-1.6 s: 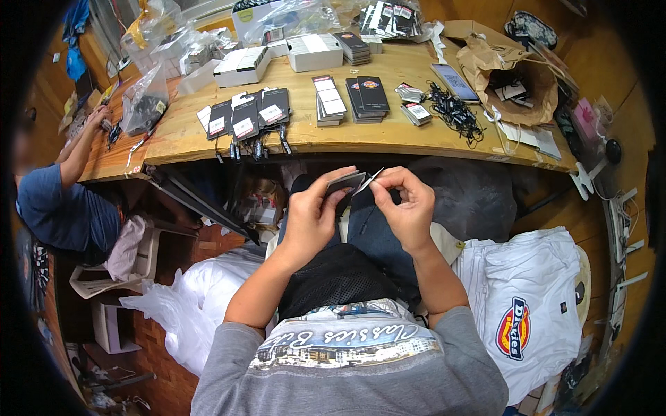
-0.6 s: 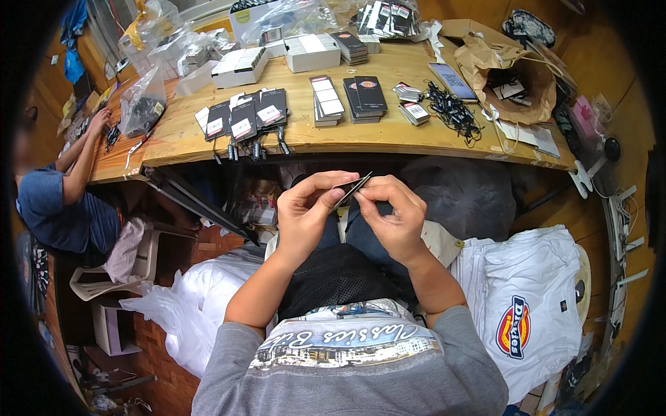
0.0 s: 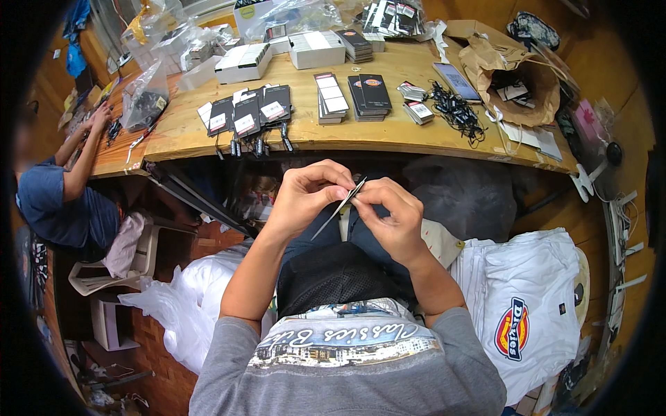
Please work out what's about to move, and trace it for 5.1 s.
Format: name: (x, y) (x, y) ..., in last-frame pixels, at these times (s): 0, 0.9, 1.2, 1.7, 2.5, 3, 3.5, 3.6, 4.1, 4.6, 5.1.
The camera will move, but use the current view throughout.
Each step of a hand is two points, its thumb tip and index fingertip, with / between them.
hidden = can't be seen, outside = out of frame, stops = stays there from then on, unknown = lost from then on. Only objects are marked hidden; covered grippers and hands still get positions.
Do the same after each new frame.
black and white hang tag set: (343, 204) (344, 214) (357, 196) (375, 197) (392, 196) (373, 190) (383, 196) (383, 197) (360, 210) (344, 220) (357, 207)
left hand: (349, 192)/(347, 189) (362, 173)/(363, 166) (361, 147)/(358, 142) (371, 181)/(374, 175) (336, 171)/(329, 169) (354, 177)/(356, 169) (367, 204)/(376, 191) (367, 205)/(375, 194) (362, 198)/(363, 194) (338, 187)/(336, 186) (331, 163)/(335, 165)
right hand: (359, 201)/(365, 197) (372, 189)/(370, 171) (375, 178)/(368, 156) (375, 196)/(371, 191) (411, 191)/(410, 189) (392, 197)/(393, 194) (385, 203)/(390, 199) (383, 205)/(389, 201) (371, 205)/(377, 201) (385, 200)/(382, 175) (385, 203)/(385, 188)

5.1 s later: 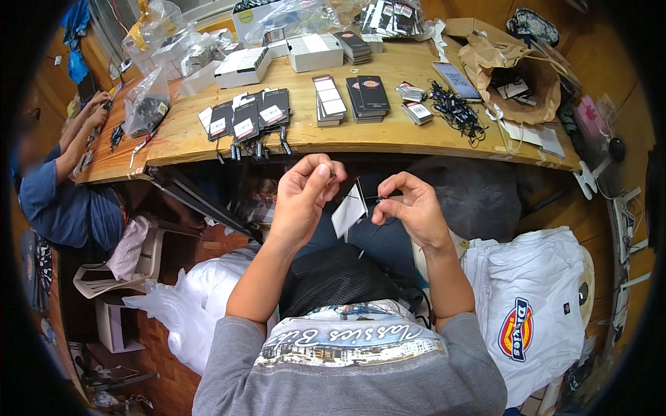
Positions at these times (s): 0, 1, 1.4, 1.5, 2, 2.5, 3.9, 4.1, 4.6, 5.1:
black and white hang tag set: (350, 210) (348, 219) (357, 230) (346, 240) (240, 204) (216, 115) (219, 110) stops
black and white hang tag set: (373, 93) (373, 93) (373, 93) (373, 93) (373, 93) (372, 93) (393, 102) (380, 113) (374, 131) (385, 155)
left hand: (327, 166)/(332, 168) (369, 201)/(365, 179) (377, 213)/(365, 171) (373, 217)/(364, 178) (241, 194)/(245, 184) (211, 128)/(220, 112) (381, 85)/(381, 83) (373, 106)/(369, 100) (363, 121)/(361, 117) (378, 140)/(377, 134)
right hand: (383, 205)/(383, 190) (389, 192)/(385, 192) (381, 200)/(380, 202) (379, 204)/(377, 205) (309, 212)/(304, 202) (367, 93)/(369, 79) (396, 69)/(400, 67) (411, 78)/(423, 78) (417, 79)/(422, 79) (413, 116)/(414, 116)

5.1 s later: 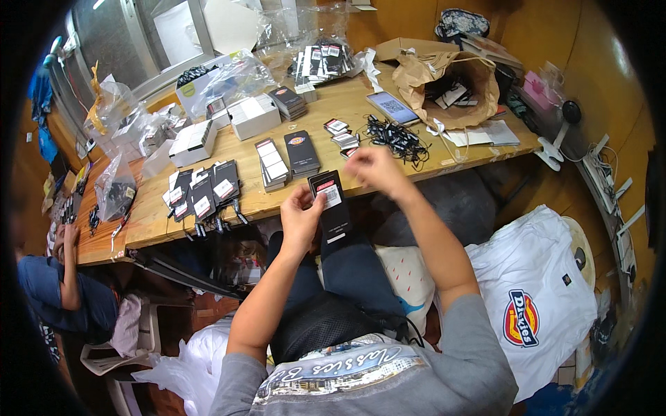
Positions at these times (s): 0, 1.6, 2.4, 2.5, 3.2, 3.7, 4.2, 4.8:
black and white hang tag set: (331, 206) (316, 248) (281, 241) (282, 239) (293, 246) (284, 240) (295, 243) (286, 243)
black string tag fastener: hidden (350, 191) hidden hidden hidden (336, 269) hidden hidden
left hand: (325, 192)/(322, 186) (314, 234)/(315, 227) (298, 230)/(285, 216) (301, 233)/(289, 219) (298, 245)/(302, 232) (294, 244)/(289, 227) (294, 254)/(303, 232) (291, 251)/(291, 231)
right hand: (354, 159)/(356, 159) (386, 166)/(383, 164) (322, 227)/(320, 219) (318, 228)/(320, 222) (317, 230)/(319, 229) (314, 236)/(318, 233) stops

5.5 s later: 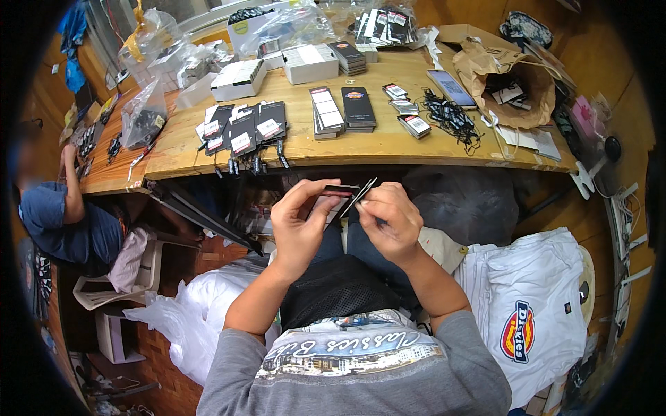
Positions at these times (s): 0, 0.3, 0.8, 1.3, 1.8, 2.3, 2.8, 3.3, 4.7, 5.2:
black and white hang tag set: (351, 198) (360, 196) (349, 205) (343, 218) (329, 209) (355, 237) (355, 243) (356, 237) (221, 225) (207, 124)
black string tag fastener: hidden hidden hidden hidden (356, 215) (381, 201) (373, 207) (370, 219) (275, 215) hidden
left hand: (331, 200)/(337, 184) (341, 205)/(348, 191) (338, 208)/(345, 198) (344, 210)/(340, 202) (309, 191)/(307, 194) (333, 193)/(337, 184) (362, 209)/(348, 186) (367, 219)/(354, 178) (242, 237)/(220, 220) (198, 127)/(205, 117)
right hand: (362, 205)/(369, 203) (361, 207)/(371, 206) (359, 207)/(366, 204) (353, 216)/(356, 208) (369, 217)/(365, 210) (382, 205)/(376, 200) (385, 198)/(374, 200) (378, 208)/(373, 213) (307, 212)/(296, 209) (263, 185)/(258, 180)

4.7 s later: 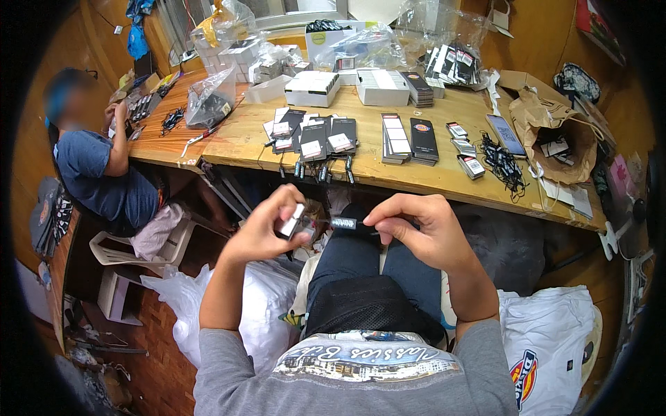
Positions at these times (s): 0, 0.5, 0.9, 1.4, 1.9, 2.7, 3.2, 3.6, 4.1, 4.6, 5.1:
black and white hang tag set: (292, 220) (279, 123) (293, 122) stops
black and white hang tag set: (424, 136) (424, 136) (424, 136) (426, 127) (445, 123) (442, 160) (448, 185) (442, 188) (438, 191) (454, 212) (396, 219)
black string tag fastener: hidden hidden hidden hidden hidden hidden hidden (502, 146) (512, 117) (476, 153) (472, 212)
left hand: (301, 237)/(285, 216) (267, 123)/(277, 116) (386, 129)/(374, 102) (392, 140)/(379, 106) (427, 101)/(423, 101) (418, 139)/(416, 136) (425, 165)/(423, 163) (420, 173)/(419, 167) (420, 175)/(418, 169) (440, 192)/(442, 189) (384, 200)/(383, 195)
right hand: (380, 226)/(371, 221) (330, 194)/(325, 188) (421, 149)/(421, 114) (417, 123)/(423, 102) (441, 98)/(440, 94) (463, 126)/(465, 126) (474, 150)/(473, 151) (503, 141)/(506, 137) (516, 110)/(515, 106) (485, 150)/(479, 143) (487, 200)/(482, 196)

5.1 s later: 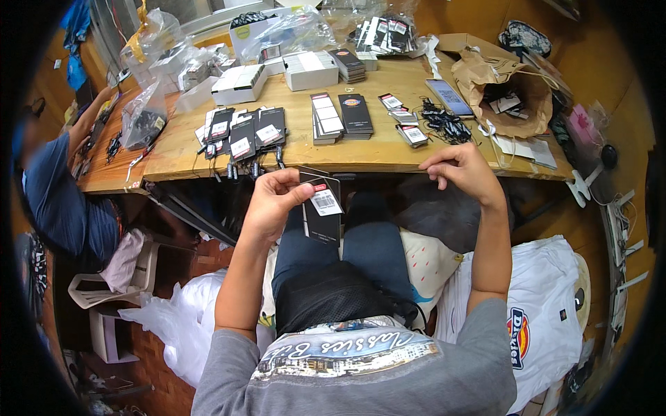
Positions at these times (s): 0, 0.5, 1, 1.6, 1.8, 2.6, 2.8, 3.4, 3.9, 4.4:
black and white hang tag set: (322, 207) (342, 221) (336, 208) (331, 190) (337, 191) (353, 198) (339, 202) (355, 206) (350, 202) (349, 205)
black string tag fastener: (418, 182) (373, 170) (338, 247) hidden hidden hidden hidden hidden hidden hidden
left hand: (315, 186)/(314, 182) (337, 204)/(337, 197) (326, 183)/(328, 171) (334, 194)/(330, 182) (338, 197)/(336, 178) (345, 215)/(356, 182) (337, 205)/(334, 181) (350, 217)/(357, 189) (334, 207)/(342, 188) (337, 217)/(348, 201)
right hand: (432, 167)/(426, 163) (444, 130)/(435, 131) (369, 183)/(362, 176) (367, 189)/(365, 182) (362, 190)/(365, 191) (370, 185)/(372, 187) (366, 197)/(369, 198) (365, 204)/(370, 206) (360, 208)/(364, 206) (357, 213)/(363, 209)

